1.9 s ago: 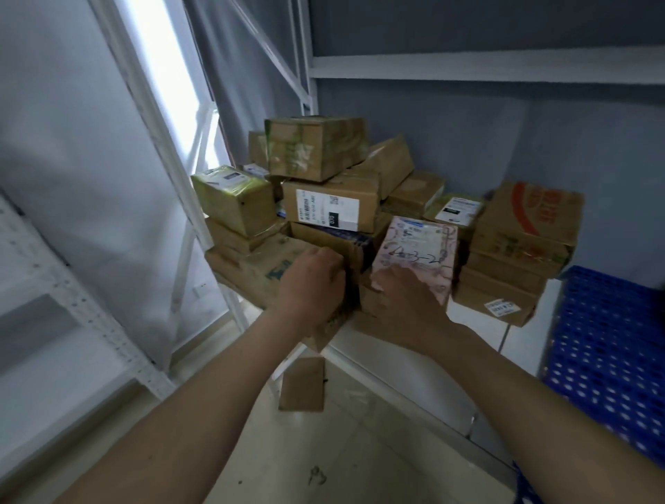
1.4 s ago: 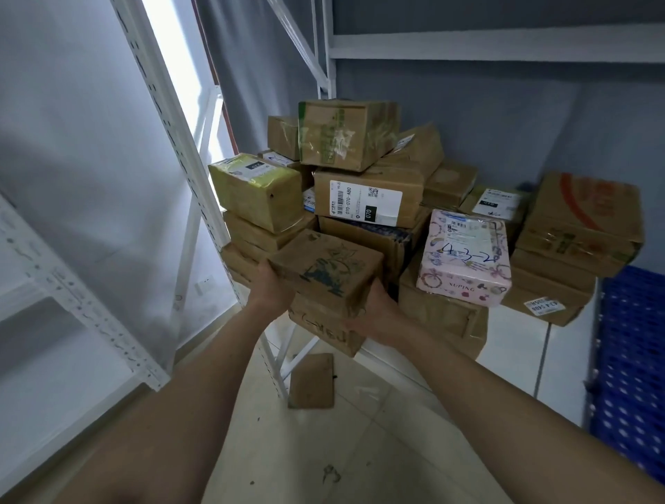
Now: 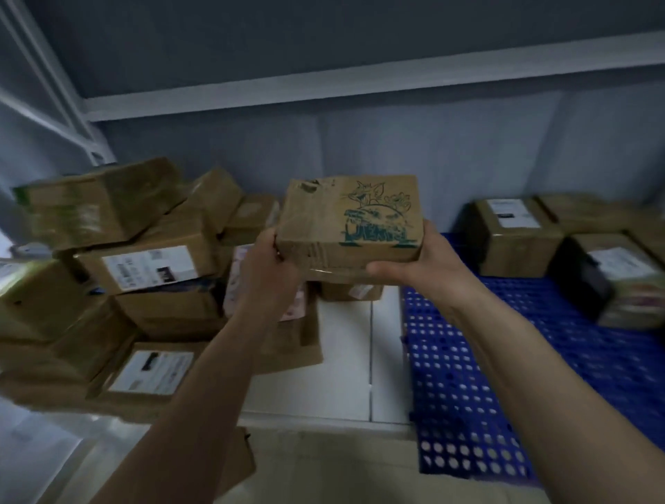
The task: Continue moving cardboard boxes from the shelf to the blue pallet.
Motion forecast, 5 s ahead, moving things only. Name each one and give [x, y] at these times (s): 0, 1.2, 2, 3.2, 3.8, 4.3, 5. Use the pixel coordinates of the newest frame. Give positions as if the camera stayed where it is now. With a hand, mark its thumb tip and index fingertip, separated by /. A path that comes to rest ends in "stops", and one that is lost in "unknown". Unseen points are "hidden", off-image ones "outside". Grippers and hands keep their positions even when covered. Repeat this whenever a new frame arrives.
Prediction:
cardboard box with teal cartoon print: [351, 224] [536, 286] [536, 284] [553, 289] stops
cardboard box with red print: [354, 217] [354, 217] [354, 217] [354, 217] [356, 208] [383, 192] [434, 247]
left hand: [295, 249]/[297, 235] [523, 295]/[507, 288] [527, 303]/[500, 264] [338, 289]/[335, 273] [353, 233]/[323, 215] [378, 213]/[370, 202] [427, 262]/[422, 251]
right hand: [364, 272]/[388, 219] [569, 287]/[579, 265] [550, 288]/[568, 269] [359, 290]/[367, 270] [367, 231]/[380, 212] [399, 208]/[410, 197] [457, 255]/[467, 236]

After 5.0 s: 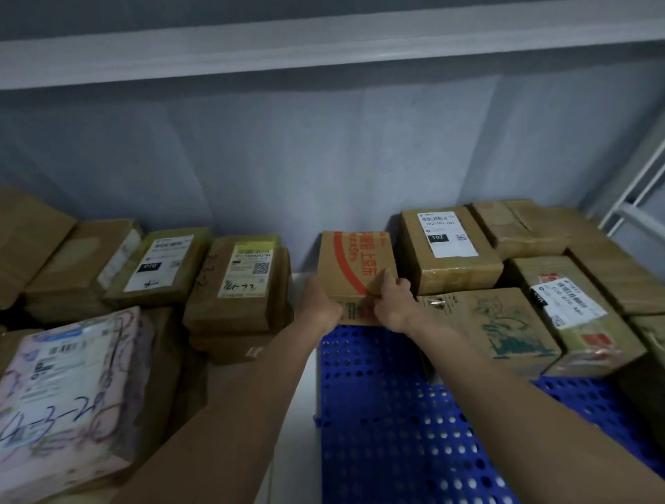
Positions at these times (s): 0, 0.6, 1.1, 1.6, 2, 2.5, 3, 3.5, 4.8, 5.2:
cardboard box with red print: [356, 272] [357, 273] [361, 275] [365, 308] stops
small box with yellow-white label: [239, 283] [239, 283] [240, 277] [244, 281] [245, 279] [312, 263] [366, 260] [360, 258] stops
left hand: [343, 306]/[337, 288] [348, 316]/[337, 296] [263, 295]/[243, 262] [206, 316]/[202, 305] [215, 322]/[206, 308] [290, 319]/[284, 295] [365, 307]/[357, 288] [350, 297]/[348, 287] outside outside
right hand: [376, 301]/[389, 269] [383, 314]/[390, 274] [299, 321]/[307, 289] [257, 329]/[260, 290] [249, 328]/[247, 290] [330, 330]/[333, 277] [409, 309]/[396, 269] [398, 305]/[389, 274] outside outside

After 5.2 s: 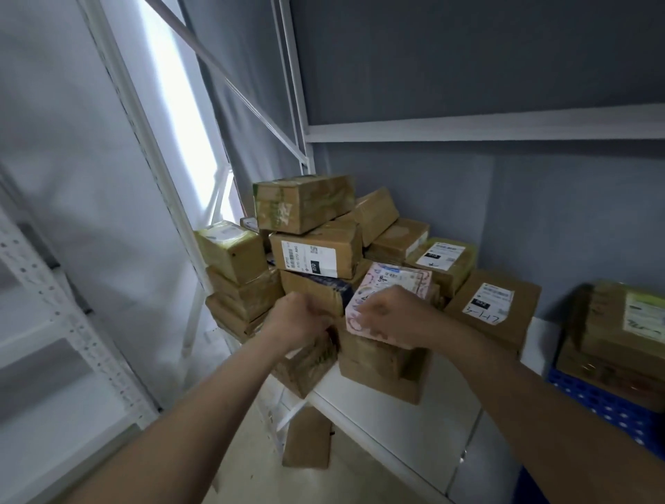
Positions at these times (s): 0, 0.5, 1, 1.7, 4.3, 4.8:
long cardboard box with green print: [303, 202] [286, 200] [295, 200] [498, 233] [589, 438] [589, 438]
left hand: [327, 318]/[327, 315] [249, 175]/[251, 194] [269, 182]/[275, 190] [459, 241]/[460, 232] [347, 367]/[349, 358] [276, 325]/[281, 325]
right hand: [361, 315]/[359, 322] [284, 173]/[313, 187] [295, 181]/[294, 193] [530, 255]/[504, 255] [376, 375]/[366, 357] [288, 332]/[299, 313]

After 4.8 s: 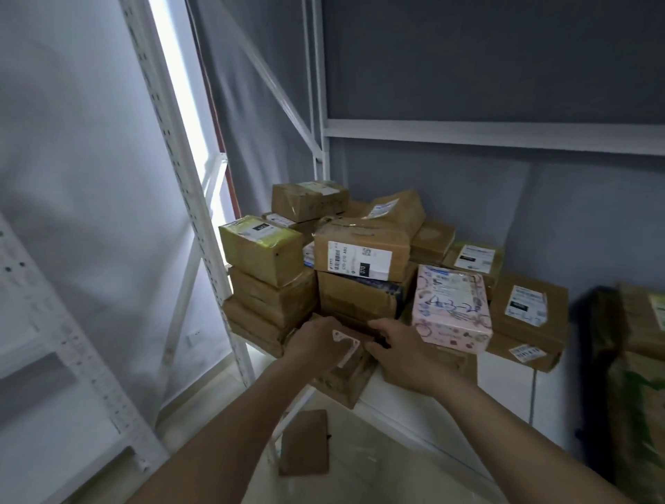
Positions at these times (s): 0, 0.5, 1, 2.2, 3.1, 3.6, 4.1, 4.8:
long cardboard box with green print: [639, 426] [639, 426] [639, 426] [639, 426] [639, 426] [639, 426] [637, 441] [643, 454]
taped brown box with white side label: [362, 250] [357, 246] [366, 213] outside outside outside outside outside
left hand: [348, 333]/[346, 334] [333, 262]/[318, 239] [339, 231]/[326, 211] outside outside outside outside outside
right hand: [364, 341]/[366, 319] [384, 257]/[404, 242] [396, 235]/[407, 214] outside outside outside outside outside

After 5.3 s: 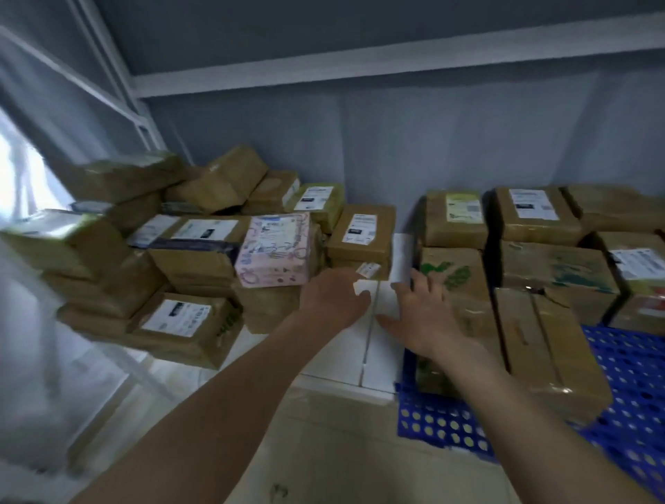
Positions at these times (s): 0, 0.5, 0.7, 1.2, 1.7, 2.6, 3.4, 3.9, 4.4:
cardboard box with blue tape: [201, 249] [201, 249] [203, 246] [223, 248] [207, 222] [331, 181] outside outside outside
left hand: [368, 285]/[356, 273] [215, 271]/[212, 281] [163, 274]/[159, 262] [170, 249]/[162, 238] [147, 213]/[142, 197] [265, 199]/[265, 171] [635, 271]/[616, 248] [653, 259]/[656, 246] [625, 301]/[635, 288]
right hand: [376, 311]/[391, 279] [223, 275]/[231, 275] [186, 269]/[203, 247] [217, 265]/[238, 245] [186, 253]/[186, 232] [329, 227]/[349, 185] outside outside outside

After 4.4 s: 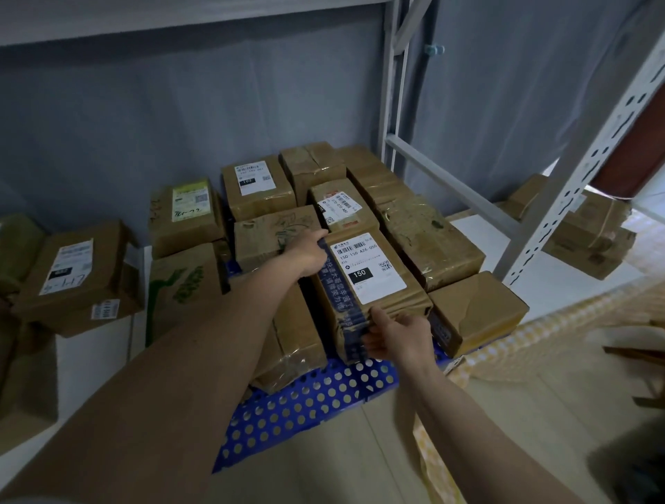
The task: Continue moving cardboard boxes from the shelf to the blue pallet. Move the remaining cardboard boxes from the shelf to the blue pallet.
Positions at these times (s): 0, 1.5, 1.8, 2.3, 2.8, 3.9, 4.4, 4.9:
long cardboard box with green print: [187, 296] [187, 296] [187, 296] [155, 340] [135, 358] [40, 385] hidden hidden
taped brown box with white side label: [286, 333] [282, 315] [275, 319] [267, 322] [265, 323] hidden hidden hidden
left hand: [322, 249]/[331, 233] [331, 358]/[310, 270] [304, 365]/[273, 275] [248, 388]/[218, 304] [200, 401]/[177, 326] outside outside outside
right hand: [375, 310]/[371, 331] [361, 328]/[350, 266] [295, 363]/[276, 296] [289, 357]/[264, 297] [233, 374]/[205, 312] outside outside outside

